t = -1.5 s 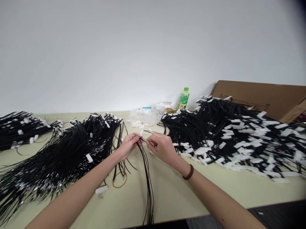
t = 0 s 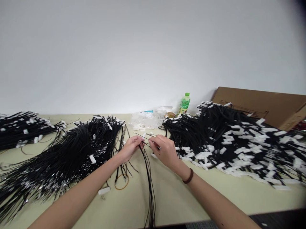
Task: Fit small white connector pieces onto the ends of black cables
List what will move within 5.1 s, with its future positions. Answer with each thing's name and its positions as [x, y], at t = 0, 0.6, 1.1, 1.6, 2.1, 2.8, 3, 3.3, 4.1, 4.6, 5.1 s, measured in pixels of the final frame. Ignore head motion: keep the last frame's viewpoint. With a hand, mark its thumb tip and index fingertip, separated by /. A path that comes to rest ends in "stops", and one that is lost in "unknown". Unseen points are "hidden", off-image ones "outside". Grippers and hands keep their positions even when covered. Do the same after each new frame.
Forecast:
bundle of thin black cables: [147, 162] [147, 162] [147, 162] [147, 162] [147, 162] [147, 162] [147, 162] [147, 163] [146, 159] [144, 154] [143, 149]
small white connector: [144, 137] [144, 136] [144, 136] [144, 136] [144, 136] [145, 136] [145, 136] [144, 136] [142, 134] [141, 133] [139, 132]
right hand: [151, 141]/[150, 143] [151, 142]/[150, 143] [151, 142]/[150, 144] [149, 144]/[148, 146] [148, 145]/[148, 148] [147, 147]/[147, 150] [147, 147]/[147, 150] [147, 148]/[146, 149] [150, 145]/[148, 144] [160, 135]/[157, 133] [189, 118]/[188, 118]

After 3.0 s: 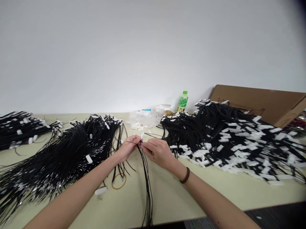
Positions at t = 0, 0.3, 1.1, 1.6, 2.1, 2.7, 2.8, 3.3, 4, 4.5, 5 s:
bundle of thin black cables: [144, 162] [144, 162] [143, 158] [141, 153] [140, 148] [136, 141] [135, 141] [137, 146] [137, 142] stops
small white connector: [142, 135] [141, 135] [140, 133] [138, 133] [136, 131] [134, 131] stops
left hand: [142, 138]/[141, 141] [142, 138]/[141, 141] [141, 137]/[139, 140] [138, 135]/[139, 139] [137, 134]/[138, 137] [134, 134]/[135, 136] stops
right hand: [144, 146]/[144, 149] [144, 147]/[143, 148] [147, 144]/[145, 143] [157, 134]/[154, 132] [186, 116]/[185, 117] [173, 97]/[172, 92] [162, 103]/[158, 99] [145, 124]/[146, 129] [158, 108]/[153, 109] [173, 100]/[172, 98] [162, 106]/[160, 106]

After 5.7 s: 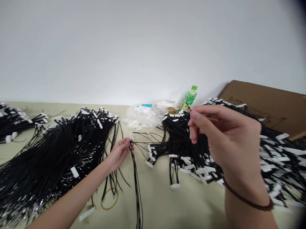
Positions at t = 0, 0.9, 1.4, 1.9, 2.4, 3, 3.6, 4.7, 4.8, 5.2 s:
left hand: [131, 139]/[132, 140] [131, 141]/[133, 143] [132, 141]/[134, 143] [132, 141]/[133, 144] [132, 141]/[133, 145] [132, 141]/[133, 146] stops
right hand: [194, 116]/[190, 116] [141, 140]/[142, 144] [143, 137]/[145, 142] [142, 137]/[144, 141] [141, 137]/[144, 142] [141, 138]/[143, 143] [141, 140]/[139, 142] [141, 139]/[140, 140] [141, 139]/[137, 137] [142, 140]/[136, 138]

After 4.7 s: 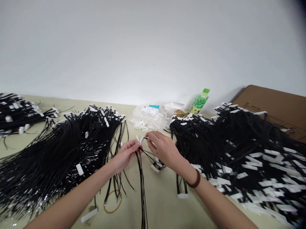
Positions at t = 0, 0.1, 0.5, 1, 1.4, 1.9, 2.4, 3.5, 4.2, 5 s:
small white connector: [142, 140] [142, 140] [142, 140] [137, 137] [137, 137] [137, 136] [137, 137] [139, 138] [139, 139] [142, 143]
left hand: [141, 143]/[140, 148] [141, 143]/[140, 148] [141, 144]/[141, 148] [137, 140]/[138, 143] [137, 141]/[138, 142] [137, 140]/[138, 142] [137, 140]/[138, 143] [138, 142]/[138, 146] [139, 143]/[139, 147] [142, 146]/[141, 151]
right hand: [149, 140]/[147, 142] [149, 140]/[144, 138] [149, 141]/[144, 139] [144, 148]/[140, 148] [141, 150]/[139, 153] [163, 124]/[160, 125] unknown

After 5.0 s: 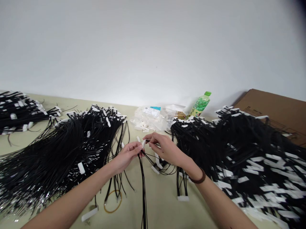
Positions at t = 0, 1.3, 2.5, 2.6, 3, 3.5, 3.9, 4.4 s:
right hand: [151, 144]/[153, 147] [159, 128]/[156, 131] [157, 142]/[159, 150] [157, 142]/[159, 150] [157, 142]/[159, 150] [154, 142]/[155, 145] [150, 146]/[150, 150] [151, 145]/[154, 150]

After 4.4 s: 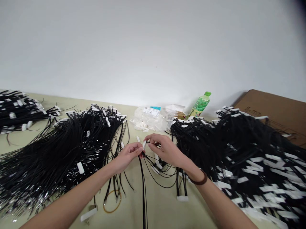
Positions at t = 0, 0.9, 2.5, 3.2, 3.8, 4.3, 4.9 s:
bundle of thin black cables: [142, 169] [142, 171] [143, 189] [143, 189] [144, 182] stops
left hand: [144, 148]/[144, 153] [143, 147]/[143, 152] [145, 154]/[145, 153] [144, 150]/[143, 151] [146, 153]/[144, 155] stops
right hand: [151, 145]/[154, 150] [148, 146]/[146, 138] [145, 167]/[141, 165] [214, 141]/[207, 132] [160, 160]/[159, 160] [161, 160]/[160, 160] [158, 162]/[157, 163]

